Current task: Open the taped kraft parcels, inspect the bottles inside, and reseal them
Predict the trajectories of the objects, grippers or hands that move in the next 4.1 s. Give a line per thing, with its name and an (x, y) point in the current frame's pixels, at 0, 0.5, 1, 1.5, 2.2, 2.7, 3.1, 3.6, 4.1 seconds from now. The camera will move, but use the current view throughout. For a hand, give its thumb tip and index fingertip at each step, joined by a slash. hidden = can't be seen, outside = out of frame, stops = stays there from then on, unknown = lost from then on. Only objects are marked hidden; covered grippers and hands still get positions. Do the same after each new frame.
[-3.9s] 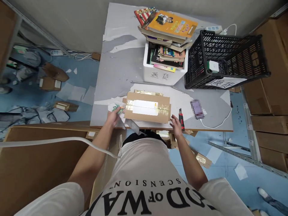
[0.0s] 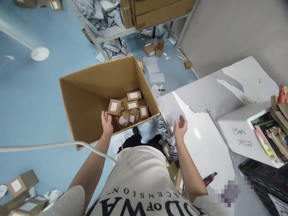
taped kraft parcel with white labels: (134, 116) (134, 116) (134, 116) (132, 116) (135, 116) (125, 114) (114, 106) (134, 106) (201, 147)
left hand: (110, 115)/(103, 111) (92, 113)/(90, 113) (110, 110)/(107, 111) (121, 115)/(120, 117) (123, 118)/(122, 121) unknown
right hand: (177, 121)/(182, 117) (138, 101)/(143, 95) (135, 110)/(131, 107) (130, 113)/(128, 114) (132, 114)/(131, 114) (131, 111)/(128, 108) (123, 109)/(117, 101) (146, 131)/(146, 115) (212, 183)/(221, 173)

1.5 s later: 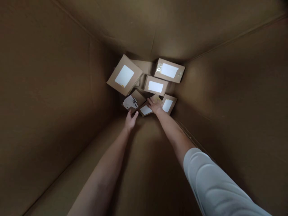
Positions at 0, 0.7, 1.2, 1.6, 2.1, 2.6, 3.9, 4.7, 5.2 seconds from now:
taped kraft parcel with white labels: (149, 107) (152, 107) (147, 114) (170, 194) hidden outside outside outside outside
left hand: (138, 111)/(132, 108) (137, 116)/(133, 114) unknown
right hand: (153, 107)/(147, 106) (153, 110)/(150, 106) (170, 135)/(166, 120) unknown

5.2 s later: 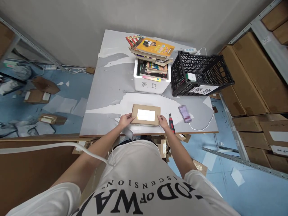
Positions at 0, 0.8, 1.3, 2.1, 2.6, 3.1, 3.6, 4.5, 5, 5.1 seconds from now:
red and black utility knife: (171, 124) (171, 124) (171, 124) (171, 124) (171, 124) (171, 124) (171, 124) (170, 120) (176, 115) (169, 110)
left hand: (135, 117)/(133, 113) (133, 121)/(133, 122) (135, 114)/(133, 120) (136, 124)/(136, 120) (135, 116)/(132, 122) (132, 128)/(133, 123) (132, 120)/(132, 122) (138, 122)/(135, 112) (140, 125)/(147, 122) (140, 126)/(147, 123)
right hand: (158, 116)/(157, 116) (159, 122)/(159, 121) (160, 115)/(161, 119) (158, 125)/(158, 121) (158, 118)/(161, 122) (158, 127)/(159, 124) (159, 123)/(160, 124) (168, 120)/(167, 120) (174, 120)/(177, 115) (169, 116)/(170, 108)

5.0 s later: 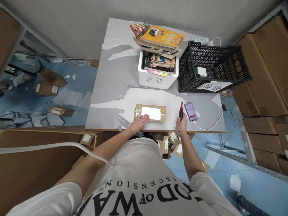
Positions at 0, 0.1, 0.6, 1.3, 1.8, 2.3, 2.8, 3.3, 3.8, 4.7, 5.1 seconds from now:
red and black utility knife: (181, 112) (174, 106) (148, 113) (160, 114) (181, 114) (174, 119) (177, 122) (180, 129) (171, 120) (160, 95) (166, 113)
left hand: (144, 122)/(150, 119) (143, 122)/(150, 119) (144, 122)/(150, 120) (144, 122)/(150, 119) (146, 122)/(151, 118) (153, 121)/(151, 105) (153, 120)/(151, 105) (154, 120)/(151, 104) (140, 104)/(140, 102) (143, 120)/(141, 119) (141, 120)/(139, 113)
right hand: (180, 118)/(182, 112) (174, 114)/(175, 105) (155, 115)/(145, 113) (170, 117)/(159, 114) (186, 122)/(182, 113) (176, 123)/(175, 117) (179, 128)/(176, 120) (183, 134)/(180, 126) (171, 122)/(170, 121) (162, 96)/(162, 95) (164, 115)/(165, 114)

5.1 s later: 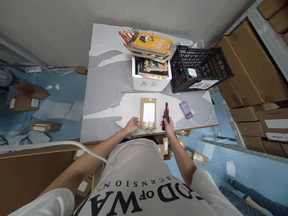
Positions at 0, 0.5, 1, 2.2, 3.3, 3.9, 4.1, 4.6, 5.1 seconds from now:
red and black utility knife: (166, 116) (160, 128) (166, 105) (165, 112) (173, 122) (168, 117) (167, 118) (163, 123) (163, 123)
taped kraft parcel with white labels: (148, 113) (148, 113) (146, 108) (145, 108) (146, 109) (145, 111) (145, 110) (142, 110) (142, 110)
left hand: (142, 125)/(138, 119) (144, 100)/(145, 98) unknown
right hand: (164, 118)/(164, 116) (160, 130)/(161, 127) (166, 108)/(167, 105) (167, 119)/(166, 111) (174, 126)/(173, 120) (168, 121)/(171, 115) (158, 110)/(159, 102) (147, 110)/(146, 101) (148, 104)/(145, 101)

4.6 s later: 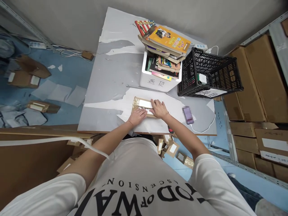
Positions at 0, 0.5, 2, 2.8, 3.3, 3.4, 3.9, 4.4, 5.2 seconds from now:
crumpled white packing paper: hidden (144, 110) (144, 110) (144, 110) (146, 109) (145, 106) (146, 108) (148, 106) (99, 108)
left hand: (146, 116)/(148, 113) (146, 117)/(148, 113) (142, 113)/(142, 113) (138, 117)/(134, 100) (145, 116)/(142, 104) (147, 113)/(142, 103) (143, 115)/(142, 106) (145, 106)/(145, 101) (99, 108)/(96, 100)
right hand: (151, 109)/(151, 100) (153, 103)/(151, 100) (154, 116)/(151, 117) (161, 117)/(165, 109) (148, 115)/(154, 107) (145, 114)/(151, 105) (146, 112)/(147, 108) (152, 106)/(151, 105) (106, 106)/(106, 101)

